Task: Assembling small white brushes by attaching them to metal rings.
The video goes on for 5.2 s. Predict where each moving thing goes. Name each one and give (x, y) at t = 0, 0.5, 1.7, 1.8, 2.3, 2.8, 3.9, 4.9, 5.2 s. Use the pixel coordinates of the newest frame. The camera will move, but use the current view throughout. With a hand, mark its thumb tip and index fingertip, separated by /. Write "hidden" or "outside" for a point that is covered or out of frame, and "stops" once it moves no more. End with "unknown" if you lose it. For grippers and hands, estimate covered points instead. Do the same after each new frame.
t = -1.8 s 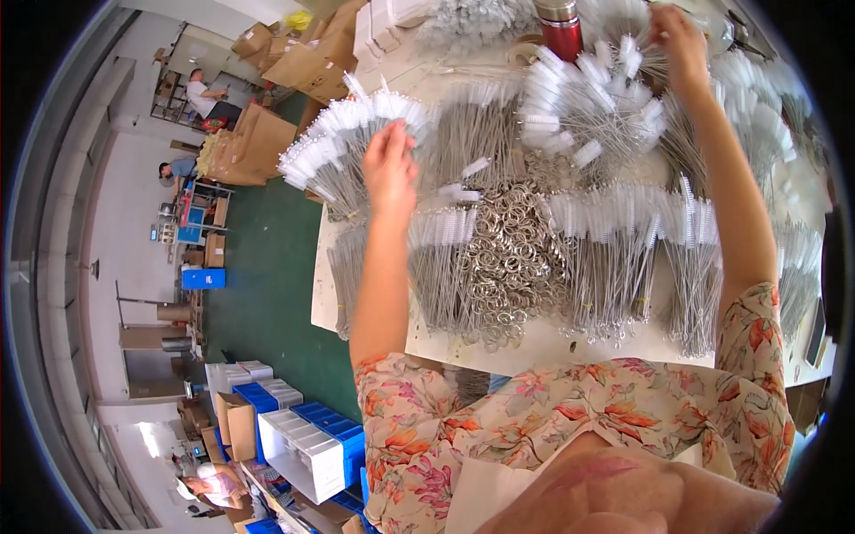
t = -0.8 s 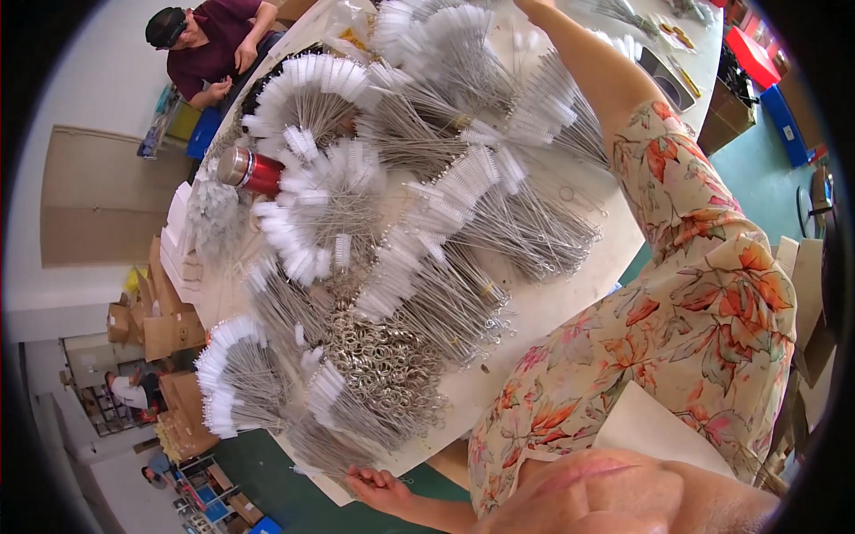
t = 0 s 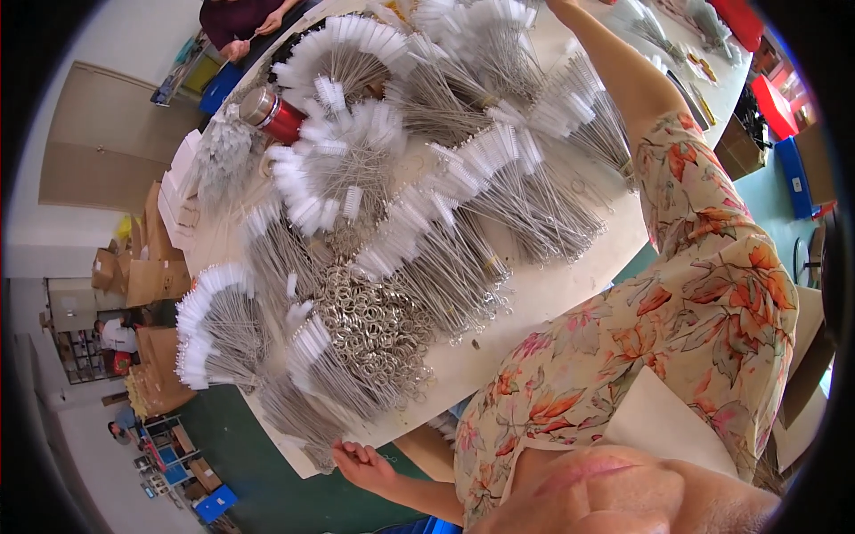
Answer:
bunch of large white wire brushes: hidden hidden hidden hidden (438, 363) (493, 309) (451, 320) (477, 282) (449, 354)
metal ring: hidden hidden hidden hidden hidden hidden (412, 329) (418, 390) (410, 386)
left hand: (331, 454)/(336, 441) (356, 466)/(358, 452) (363, 388)/(371, 376) (367, 354)/(370, 339) (410, 321)/(400, 322) (480, 376)/(421, 332) (403, 328)/(407, 328) (420, 396)/(405, 375) (418, 389)/(398, 376)
right hand: outside (413, 84)/(424, 70) (377, 54)/(382, 68) (357, 107)/(356, 123) (406, 280)/(398, 289) (448, 365)/(451, 362) (429, 327)/(427, 325) (455, 381)/(441, 384) (434, 389)/(428, 384)

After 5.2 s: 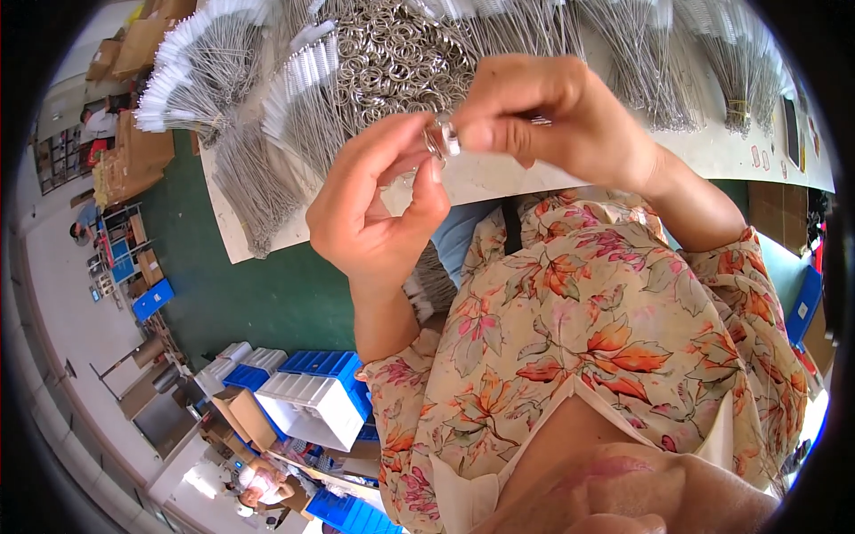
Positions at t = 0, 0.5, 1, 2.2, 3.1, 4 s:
bunch of large white wire brushes: (514, 127) (477, 135) (576, 148) stops
metal ring: (436, 139) (420, 145) (483, 187) (489, 191) stops
left hand: (438, 159)/(418, 120) (419, 152)/(406, 111) (271, 159)/(267, 159) (258, 177)/(253, 184) (279, 146)/(280, 147) (305, 132)/(318, 124)
right hand: (475, 160)/(465, 151) (446, 145)/(451, 144) (512, 181)/(504, 178) (539, 10)/outside (671, 45)/(675, 47) (783, 87)/(784, 98)

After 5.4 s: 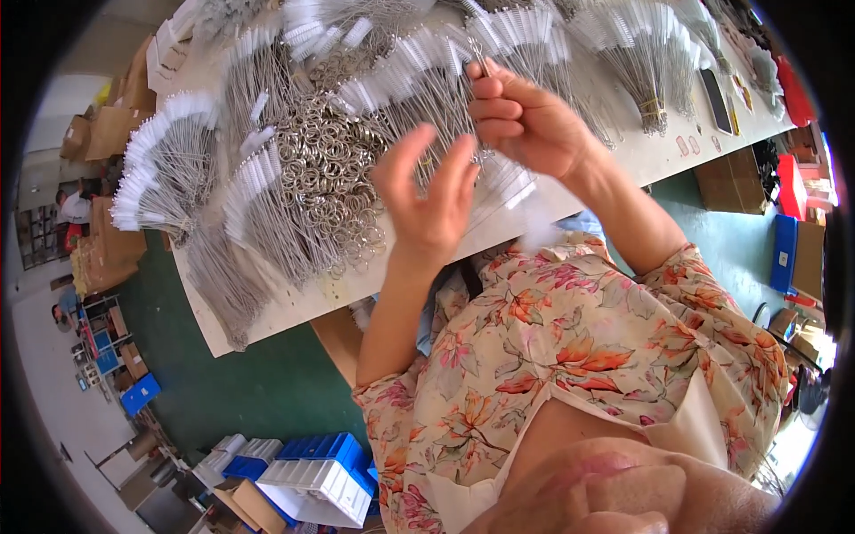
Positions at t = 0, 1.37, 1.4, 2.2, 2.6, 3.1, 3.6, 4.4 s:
bunch of large white wire brushes: (500, 186) hidden hidden hidden (436, 222) (410, 220) (380, 255) (357, 370)
metal ring: hidden (395, 246) (393, 243) (384, 194) (370, 191) (365, 203) (349, 237) hidden
bunch of thin white wire brushes: (508, 154) (470, 216) (468, 216) (430, 209) (456, 190) hidden hidden hidden
left hand: (475, 167)/(449, 134) (382, 241)/(380, 227) (383, 243)/(382, 226) (385, 215)/(358, 175) (367, 203)/(348, 159) (349, 195)/(353, 187) (318, 245)/(323, 231) (375, 318)/(376, 318)
right hand: (491, 71)/(471, 85) (426, 247)/(421, 243) (428, 245)/(423, 244) (409, 193)/(399, 199) (406, 203)/(398, 195) (398, 198)/(395, 193) (365, 242)/(362, 237) (429, 262)/(429, 258)

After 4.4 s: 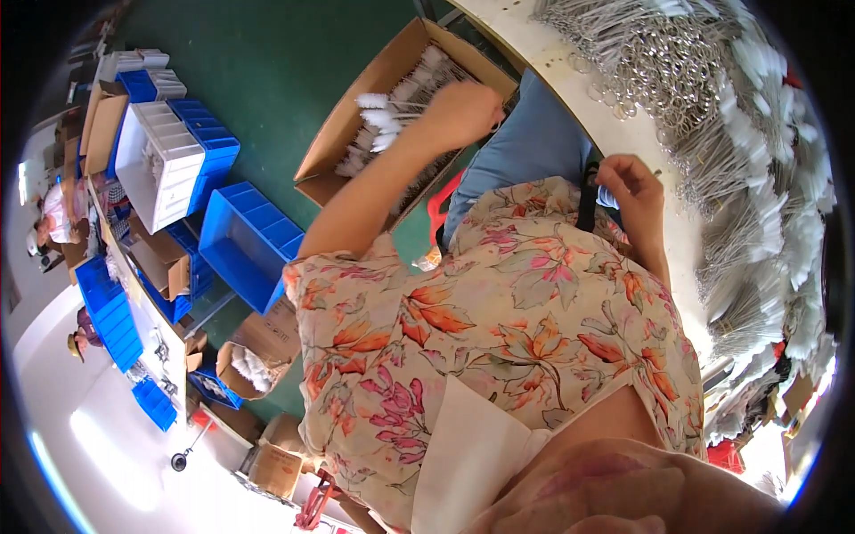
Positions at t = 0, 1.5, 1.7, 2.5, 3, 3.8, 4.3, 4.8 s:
bunch of large white wire brushes: hidden hidden hidden hidden hidden (650, 162) (639, 112) (641, 57)
right hand: (606, 170)/(604, 167) (757, 255)/(756, 251) (779, 248)/(778, 246) (799, 123)/(797, 124) (793, 110)/(795, 113) (823, 228)/(819, 230) (790, 174)/(793, 181) (808, 240)/(810, 234)

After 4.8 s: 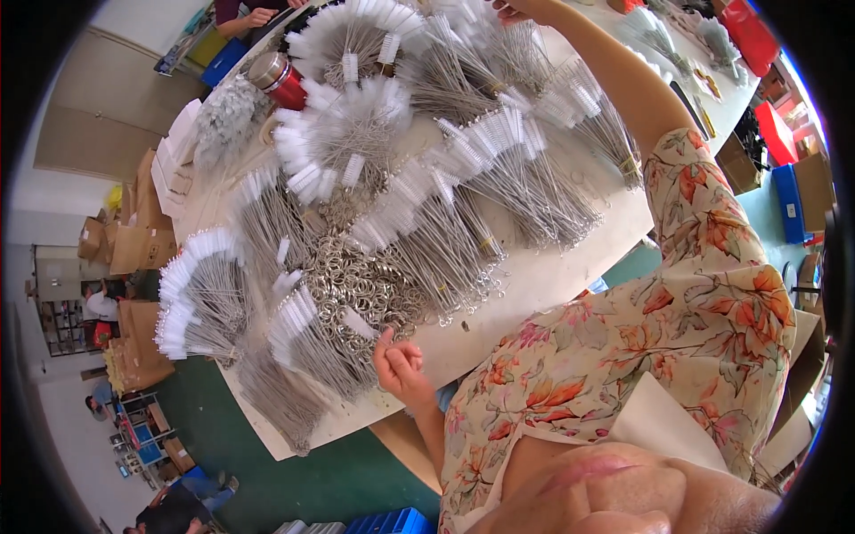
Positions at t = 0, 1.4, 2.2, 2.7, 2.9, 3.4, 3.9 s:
bunch of large white wire brushes: (367, 330) (452, 302) (507, 269) (538, 224) (515, 251) (512, 255) (508, 258)
metal ring: hidden hidden hidden hidden hidden (408, 281) (433, 314)
left hand: (394, 347)/(388, 331) (443, 267)/(433, 257) (454, 282)/(443, 265) (342, 236)/(337, 233) (333, 260)/(330, 257) (401, 275)/(400, 264) (432, 306)/(428, 298)
right hand: (489, 11)/(482, 7) (409, 217)/(399, 235) (477, 289)/(487, 297) (494, 288)/(493, 288) (447, 301)/(448, 297) (417, 278)/(423, 286) (446, 316)/(441, 312)

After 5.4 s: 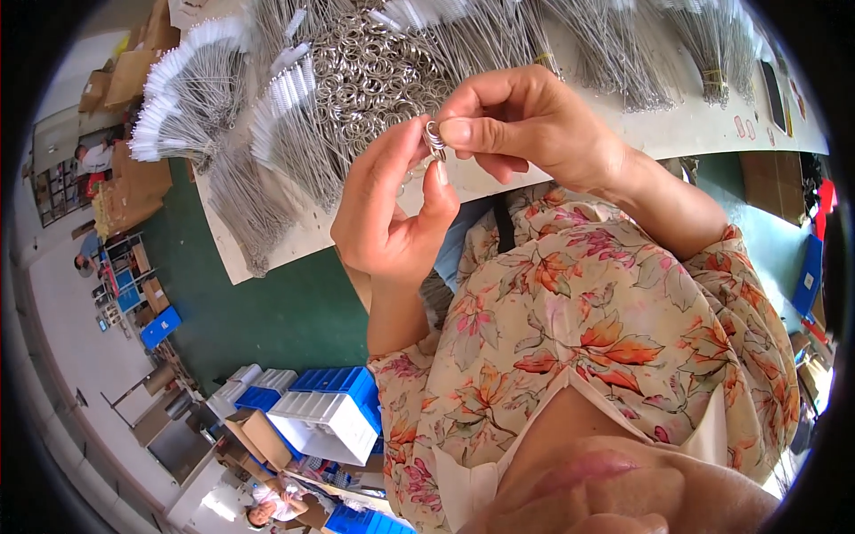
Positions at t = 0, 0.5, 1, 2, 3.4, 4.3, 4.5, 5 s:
bunch of large white wire brushes: (488, 144) (497, 140) (592, 138) (539, 143) stops
metal ring: (434, 139) (430, 148) (484, 163) (479, 182) stops
bunch of thin white wire brushes: hidden hidden hidden (192, 211) (274, 143) (373, 163) (368, 152) (351, 134)
left hand: (431, 159)/(407, 121) (416, 160)/(410, 124) (273, 173)/(270, 165) (210, 220)/(210, 220) (293, 167)/(295, 152) (383, 181)/(410, 160) (383, 169)/(412, 153) (370, 154)/(400, 139)
right hand: (449, 134)/(444, 148) (457, 153)/(449, 156) (508, 164)/(500, 160) (512, 53)/(508, 46) (461, 36)/(469, 29) (621, 13)/(629, 17) outside/(679, 3) unknown

